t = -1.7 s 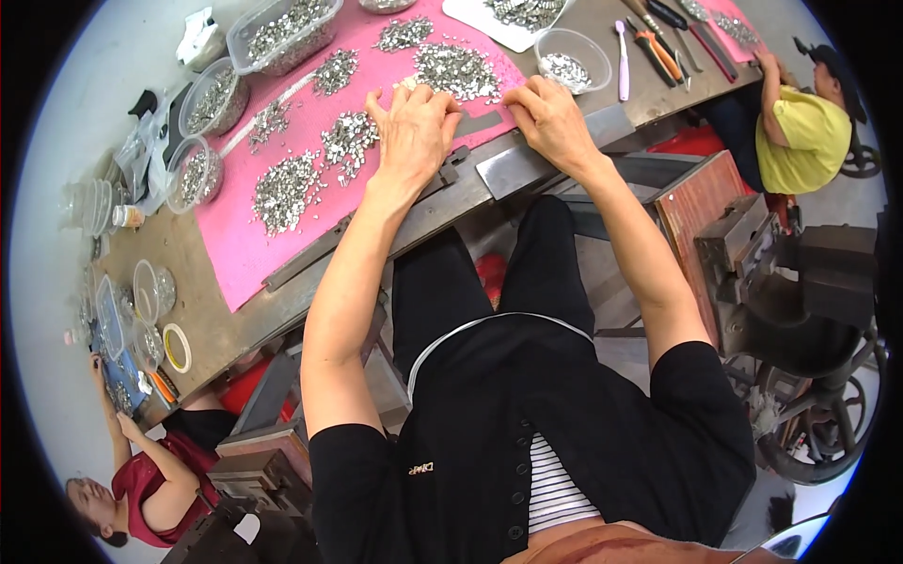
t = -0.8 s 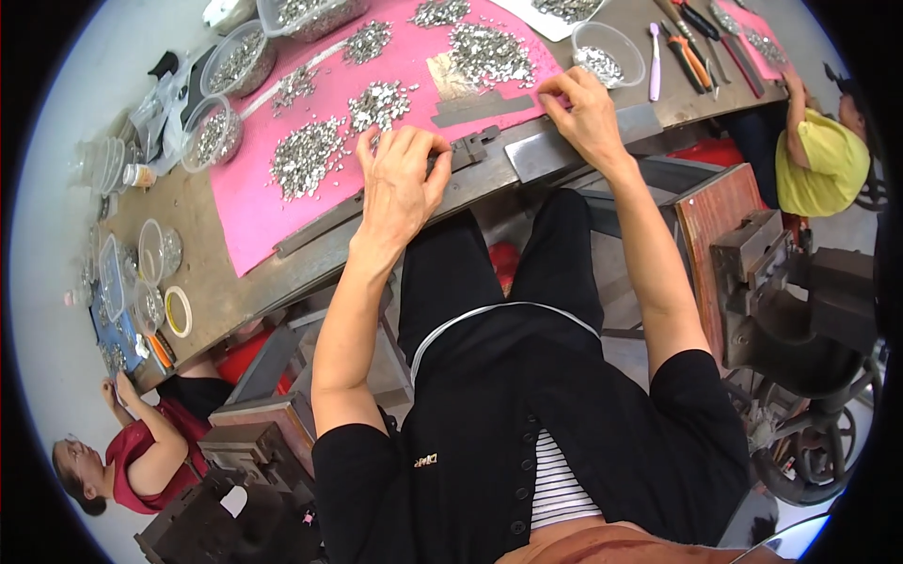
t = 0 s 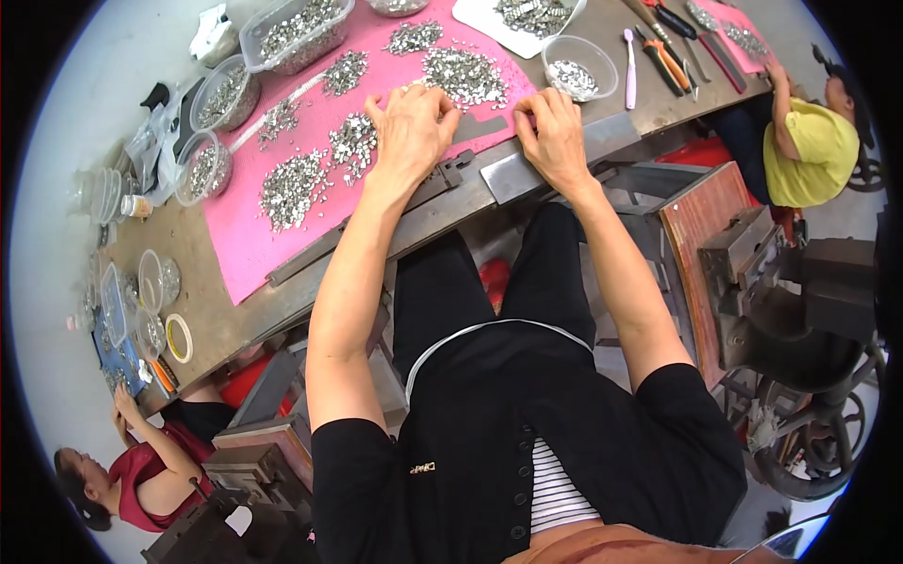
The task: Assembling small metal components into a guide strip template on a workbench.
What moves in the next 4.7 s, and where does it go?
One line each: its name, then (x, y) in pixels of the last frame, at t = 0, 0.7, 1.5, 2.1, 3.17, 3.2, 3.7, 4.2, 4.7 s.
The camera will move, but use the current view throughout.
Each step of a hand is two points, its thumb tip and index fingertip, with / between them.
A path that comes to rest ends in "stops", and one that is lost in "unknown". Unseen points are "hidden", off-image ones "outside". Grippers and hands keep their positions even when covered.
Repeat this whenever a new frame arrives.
left hand: (457, 113)/(446, 109) (460, 111)/(458, 103) (416, 134)/(411, 132) (416, 184)/(411, 177) (384, 228)/(352, 211) (383, 228)/(351, 211) (325, 213)/(321, 208) (326, 210)/(318, 208) (334, 211)/(330, 207)
right hand: (517, 114)/(522, 108) (516, 115)/(521, 109) (513, 119)/(515, 113) (438, 177)/(436, 170) (568, 71)/(569, 66) (568, 69)/(570, 65) (581, 64)/(583, 60) (487, 122)/(483, 114) (490, 127)/(483, 123)

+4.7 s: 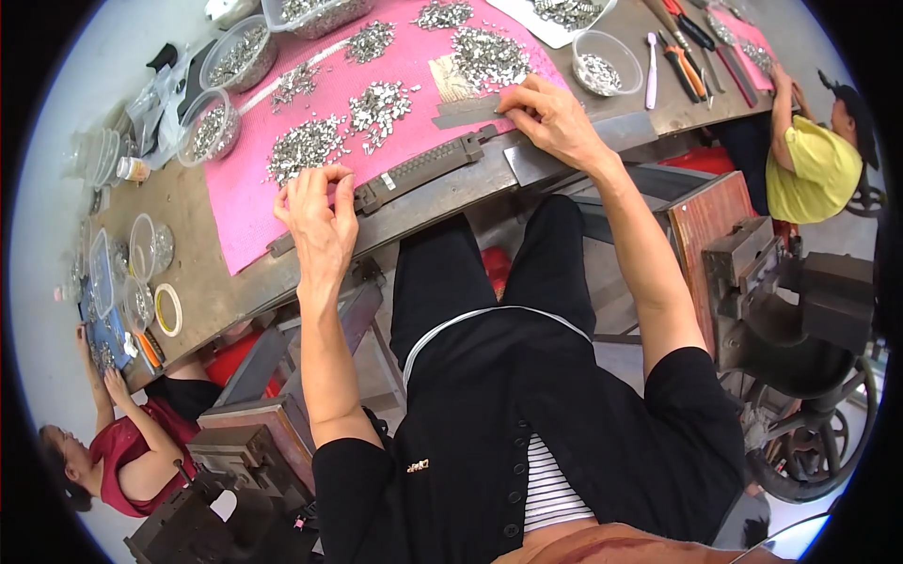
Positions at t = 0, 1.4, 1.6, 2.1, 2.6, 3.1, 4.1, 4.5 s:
left hand: (347, 181)/(344, 176) (397, 180)/(386, 169) (412, 186)/(390, 162) (419, 189)/(397, 161) (417, 185)/(400, 160) (399, 169)/(387, 159) (322, 177)/(318, 173) (336, 173)/(331, 173)
right hand: (514, 111)/(507, 106) (505, 105)/(511, 101) (475, 134)/(478, 131) (467, 145)/(470, 139) (463, 140)/(464, 133) (451, 137)/(452, 126) (357, 141)/(365, 134) (402, 152)/(407, 148)

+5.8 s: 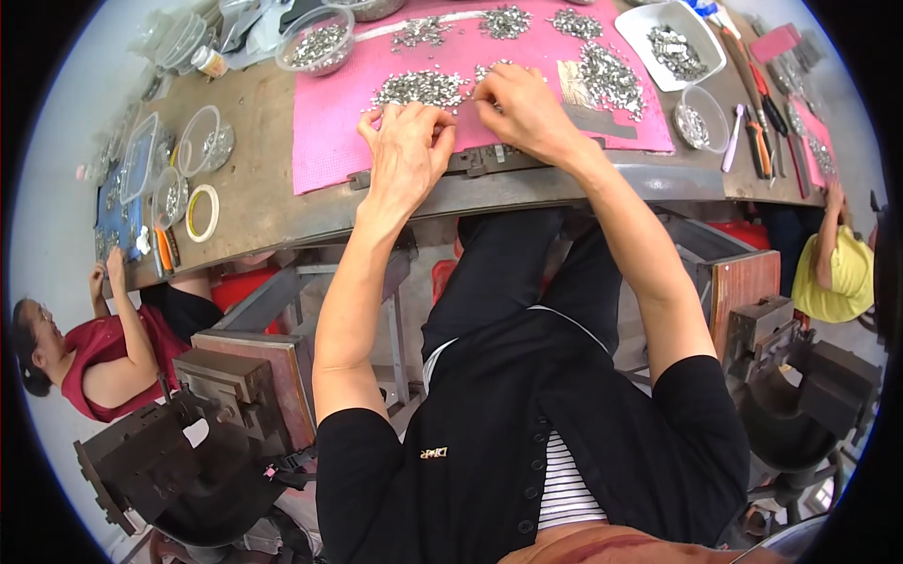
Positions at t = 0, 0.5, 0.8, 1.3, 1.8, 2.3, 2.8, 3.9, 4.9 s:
left hand: (449, 132)/(449, 127) (511, 154)/(512, 146) (503, 152)/(509, 141) (472, 155)/(457, 125) (441, 130)/(434, 125) (439, 128)/(433, 123) (415, 126)/(410, 120) (280, 239)/(330, 202) (439, 132)/(431, 125)
right hand: (483, 101)/(486, 96) (535, 152)/(539, 144) (537, 154)/(534, 143) (482, 117)/(462, 102) (455, 112)/(453, 107) (454, 112)/(459, 107) (452, 111)/(458, 106) (461, 108)/(466, 105) (542, 146)/(548, 141)

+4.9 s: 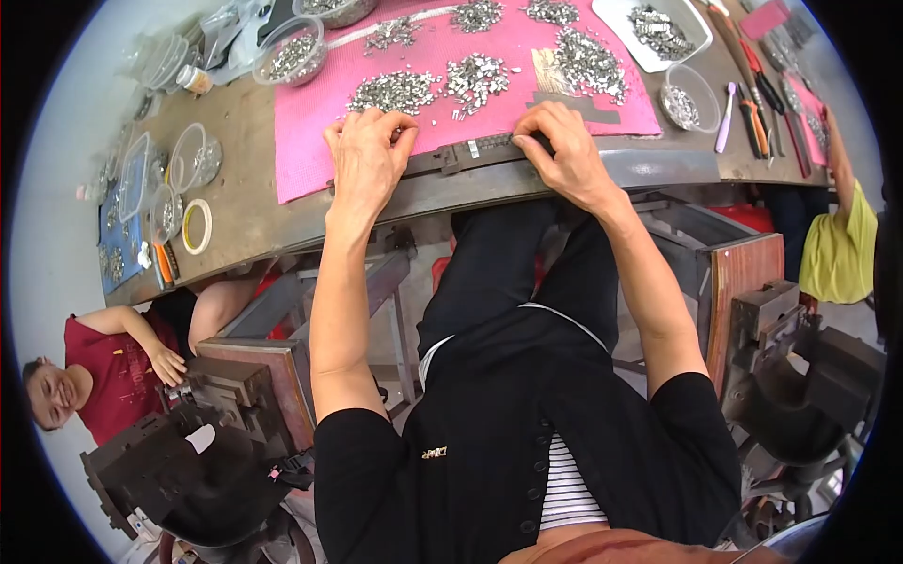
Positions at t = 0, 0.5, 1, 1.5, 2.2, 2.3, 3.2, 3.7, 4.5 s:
left hand: (416, 132)/(407, 127) (415, 136)/(413, 135) (415, 133)/(412, 132) (410, 136)/(404, 133) (433, 150)/(427, 145) (460, 148)/(455, 142) (504, 143)/(498, 131) (520, 141)/(500, 121) (465, 176)/(443, 170)
right hand: (521, 139)/(526, 134) (500, 133)/(498, 126) (443, 117)/(446, 111) (478, 122)/(472, 116) (485, 102)/(483, 94) (520, 97)/(520, 88) (530, 143)/(534, 134) (560, 141)/(561, 124) (552, 163)/(568, 142)

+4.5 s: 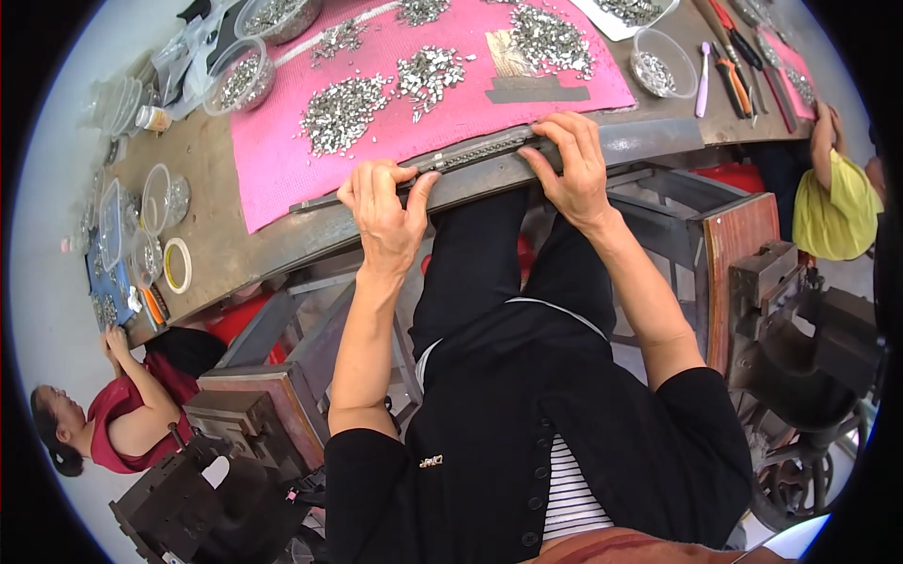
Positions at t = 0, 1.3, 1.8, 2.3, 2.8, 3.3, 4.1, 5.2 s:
left hand: (433, 175)/(409, 173) (422, 152)/(405, 118) (447, 108)/(442, 100) (460, 112)/(454, 105) (443, 135)/(435, 127) (445, 147)/(438, 135) (448, 139)/(441, 110) (434, 108)/(431, 102)
right hand: (524, 149)/(538, 126) (509, 89)/(499, 80) (491, 89)/(480, 75) (485, 89)/(480, 75) (476, 120)/(479, 112) (470, 126)/(466, 118) (490, 94)/(488, 86) (481, 128)/(479, 120)

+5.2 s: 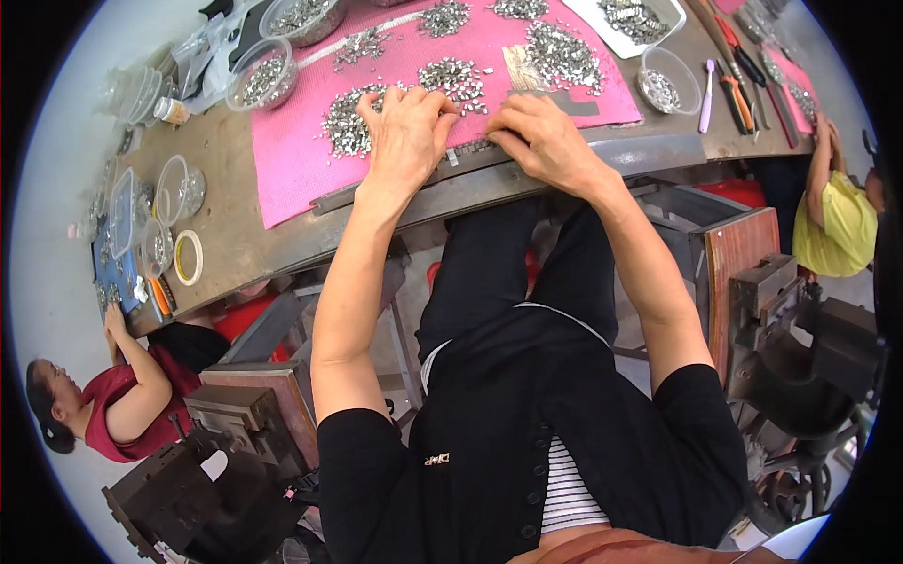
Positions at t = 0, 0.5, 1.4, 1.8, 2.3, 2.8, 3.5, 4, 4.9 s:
left hand: (450, 118)/(447, 111) (474, 148)/(469, 140) (482, 149)/(484, 135) (455, 120)/(452, 113) (458, 125)/(457, 120) (458, 123)/(455, 119) (470, 116)/(465, 101) (453, 132)/(457, 118) (449, 119)/(447, 108)
right hand: (495, 138)/(494, 131) (490, 116)/(493, 112) (503, 103)/(494, 98) (487, 103)/(486, 98) (501, 135)/(501, 128) (482, 100)/(491, 95) (497, 112)/(498, 106) (484, 103)/(491, 98) (481, 104)/(470, 98)

